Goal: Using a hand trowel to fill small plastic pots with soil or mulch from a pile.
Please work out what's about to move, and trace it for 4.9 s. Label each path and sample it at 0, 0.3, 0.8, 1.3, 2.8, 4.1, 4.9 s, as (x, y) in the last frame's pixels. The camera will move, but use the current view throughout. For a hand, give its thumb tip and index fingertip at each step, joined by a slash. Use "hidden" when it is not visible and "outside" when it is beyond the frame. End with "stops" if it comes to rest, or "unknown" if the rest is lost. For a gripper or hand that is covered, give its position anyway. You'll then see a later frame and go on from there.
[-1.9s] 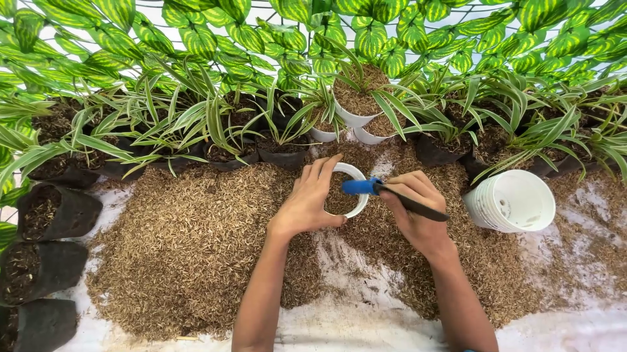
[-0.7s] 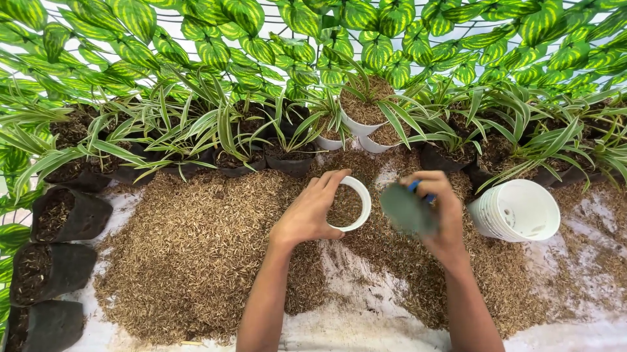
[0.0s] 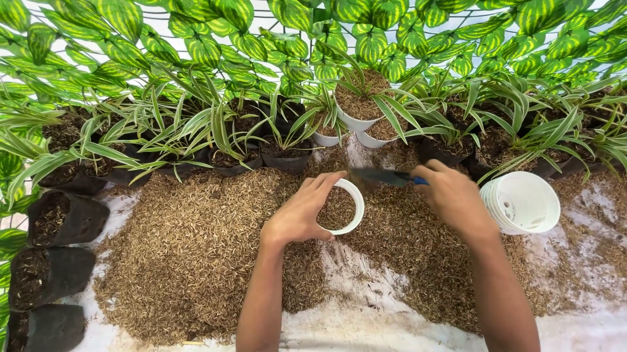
hand trowel with blue handle: (397, 178) (382, 160) (393, 180) (424, 201) (332, 226) (319, 249) (342, 199)
small white plastic pot: (337, 206) (338, 206) (339, 206) (334, 187) (321, 162) (315, 163) (308, 158)
left hand: (331, 244)/(344, 171) (329, 245)/(344, 173) (329, 244)/(346, 175) (334, 223)/(334, 152) (340, 192)/(300, 126) (334, 193)/(294, 127) (330, 186)/(282, 124)
right hand: (417, 190)/(413, 179) (397, 171)/(393, 162) (413, 187)/(405, 180) (436, 216)/(437, 196) (335, 239)/(326, 243) (323, 262)/(326, 247) (351, 206)/(333, 210)

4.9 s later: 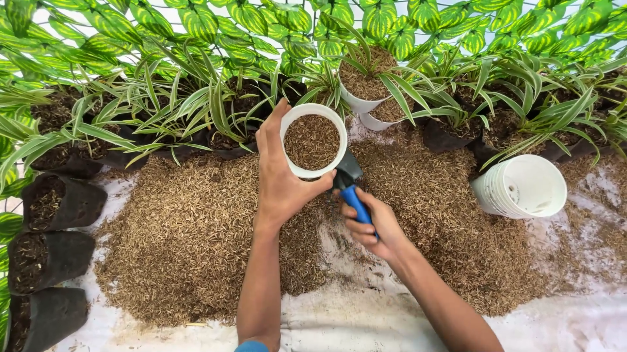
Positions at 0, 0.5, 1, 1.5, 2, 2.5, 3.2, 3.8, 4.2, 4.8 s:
hand trowel with blue handle: (346, 183) (358, 221) (338, 224) (327, 220) (376, 262) (424, 231) (447, 278) (439, 253) (401, 253) (375, 235)
small white plastic pot: (312, 141) (314, 145) (315, 145) (318, 146) (318, 148) (337, 165) (340, 180) (326, 163) (324, 162) (318, 149)
left hand: (335, 170)/(285, 104) (335, 176)/(292, 103) (337, 175)/(288, 104) (336, 176)/(294, 105) (336, 177)/(295, 106) (344, 200)/(332, 123) (349, 216)/(340, 143) (339, 201)/(321, 129) (338, 199)/(316, 126) (334, 184)/(297, 112)
right hand: (355, 190)/(336, 194) (366, 241)/(349, 243) (341, 247)/(333, 237) (329, 237)/(321, 238) (389, 286)/(382, 264) (434, 267)/(423, 256) (465, 294)/(458, 278) (458, 278)/(439, 270) (410, 269)/(409, 252) (386, 257)/(374, 242)

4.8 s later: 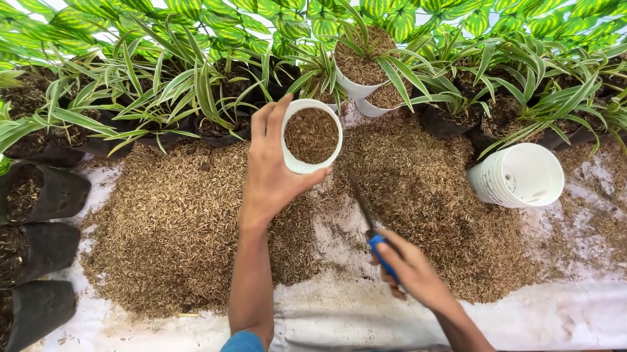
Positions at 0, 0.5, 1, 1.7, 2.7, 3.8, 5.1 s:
hand trowel with blue handle: (369, 225) (376, 197) (336, 174) (427, 180) (463, 150) (444, 144) (432, 154)
small white plastic pot: (311, 136) (310, 139) (311, 138) (346, 163) (351, 158) (349, 162) (345, 162)
left hand: (328, 173)/(288, 96) (328, 175)/(290, 96) (329, 173)/(288, 96) (357, 197)/(343, 133) (367, 188)/(348, 127) (357, 198)/(339, 128) (354, 192)/(336, 133)
right hand: (380, 247)/(368, 231) (374, 218)/(364, 217) (340, 182)/(325, 185) (434, 207)/(434, 188) (508, 150)/(475, 140) (458, 144)/(459, 138) (442, 163)/(443, 156)

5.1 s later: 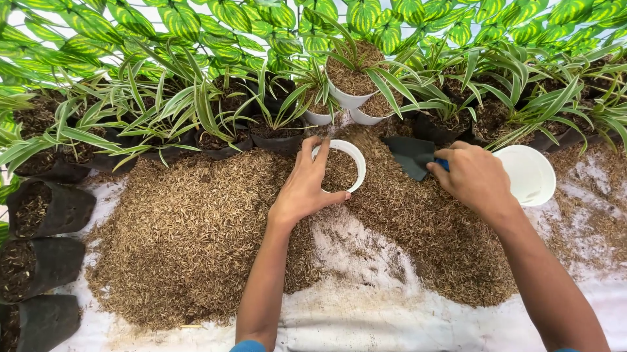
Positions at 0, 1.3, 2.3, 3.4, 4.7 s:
hand trowel with blue handle: (423, 158) (410, 144) (372, 159) (372, 157) (386, 159)
left hand: (348, 197)/(329, 141) (315, 172)/(320, 152) stops
right hand: (433, 167)/(434, 161) (403, 138)/(400, 147) (368, 162)/(360, 158) (367, 157)/(365, 156) (383, 157)/(379, 164)

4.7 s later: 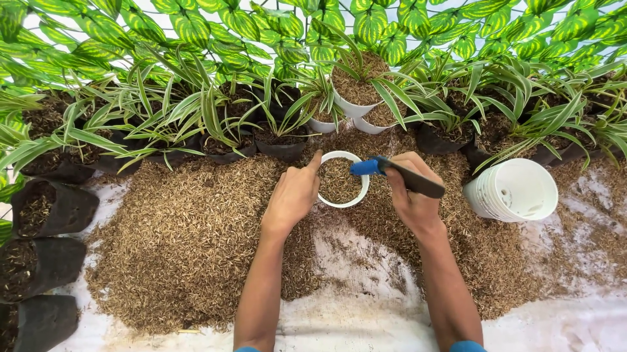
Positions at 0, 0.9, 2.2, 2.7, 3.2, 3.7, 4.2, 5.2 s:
hand trowel with blue handle: (390, 169) (377, 166) (371, 172) (423, 160) (385, 153) (419, 166) (419, 172) (397, 172)
left hand: (314, 182)/(320, 159) (312, 174)/(323, 153) (315, 171)/(326, 156) (350, 215)/(331, 152) (349, 214)/(331, 152) (348, 213)/(331, 153) (349, 213)/(330, 152) (344, 219)/(323, 152)
right hand: (386, 167)/(382, 174) (371, 164)/(369, 165) (358, 173)/(362, 169) (431, 175)/(435, 170) (409, 169)/(394, 160) (431, 179)/(422, 170) (428, 182)/(431, 173) (404, 179)/(410, 167)

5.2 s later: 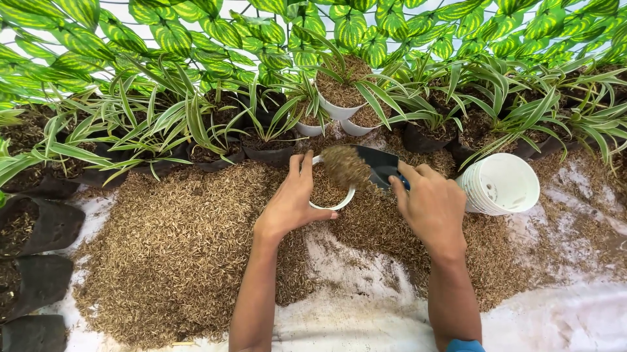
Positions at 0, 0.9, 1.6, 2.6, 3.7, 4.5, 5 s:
hand trowel with blue handle: (384, 171) (398, 180) (396, 170) (386, 167) (394, 158) (413, 186) (403, 195)
right hand: (392, 177)/(397, 166) (404, 192)/(405, 185) (407, 184)/(408, 174) (396, 173)/(394, 164) (409, 163)/(417, 152) (424, 192)/(427, 186) (416, 197)/(415, 196)

